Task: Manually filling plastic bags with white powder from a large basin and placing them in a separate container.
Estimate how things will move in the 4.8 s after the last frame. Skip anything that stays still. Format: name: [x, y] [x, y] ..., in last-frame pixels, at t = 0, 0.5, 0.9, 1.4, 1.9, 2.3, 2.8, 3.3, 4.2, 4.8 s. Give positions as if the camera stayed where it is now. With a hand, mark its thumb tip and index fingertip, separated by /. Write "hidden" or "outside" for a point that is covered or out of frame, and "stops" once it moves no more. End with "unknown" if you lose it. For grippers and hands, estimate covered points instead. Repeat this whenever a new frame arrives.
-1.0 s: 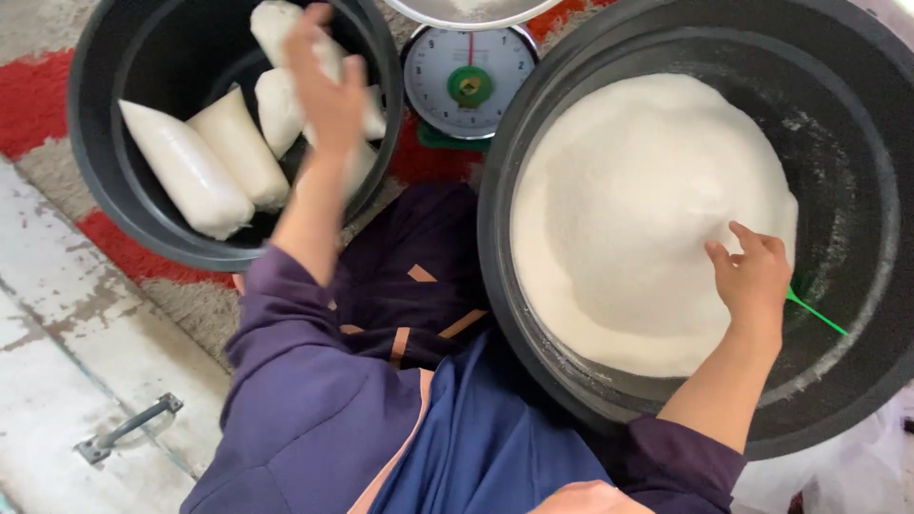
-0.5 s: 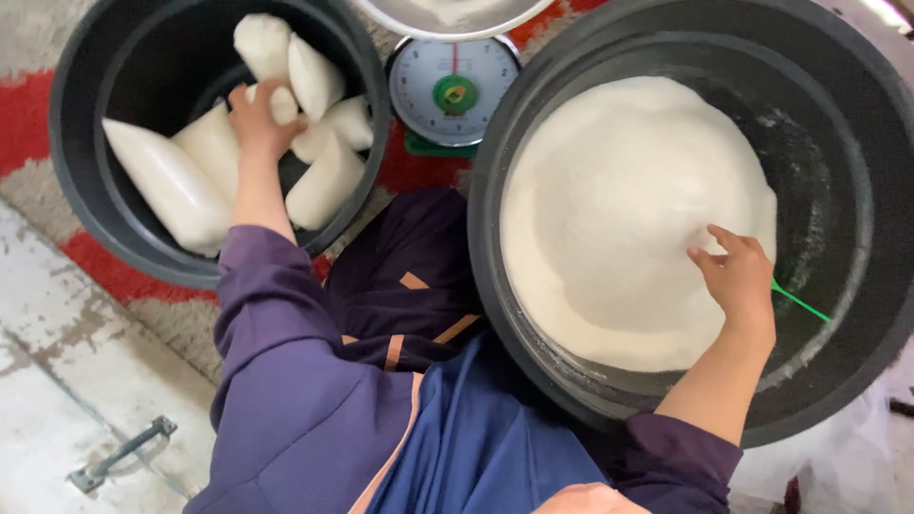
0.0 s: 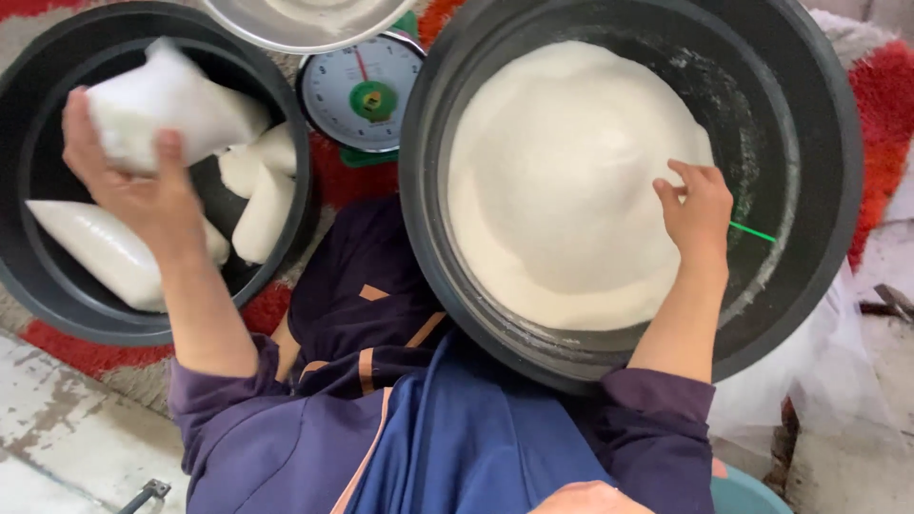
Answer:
small plastic bag of white powder: [161, 113] [626, 182] [665, 137] [641, 166] [633, 172] [639, 170] [654, 171] [641, 188] [632, 191] [631, 193]
left hand: [185, 122]/[94, 100] [614, 217]/[648, 174] [650, 172]/[683, 131] [630, 201]/[662, 129] [639, 151]/[633, 149] [653, 135]/[654, 135] [637, 167]/[637, 157] [645, 171]/[640, 165] [640, 182]/[634, 174] [644, 179]/[640, 173]
right hand: [660, 188]/[670, 167] [683, 174]/[691, 159] [657, 191]/[689, 144] [610, 195]/[654, 149] [607, 193]/[659, 166] [599, 186]/[663, 148] [628, 184]/[674, 142] [662, 170]/[660, 161] [655, 173]/[654, 170] [649, 175]/[654, 176]

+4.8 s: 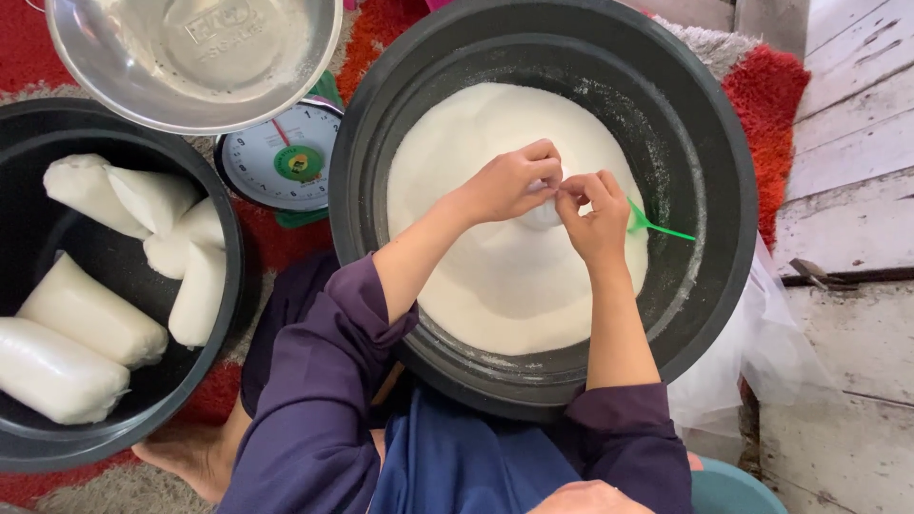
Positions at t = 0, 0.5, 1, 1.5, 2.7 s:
right hand: [557, 189]/[561, 190] [561, 189]/[559, 186] [564, 187]/[563, 186] [570, 186]/[567, 180] [576, 186]/[576, 176]

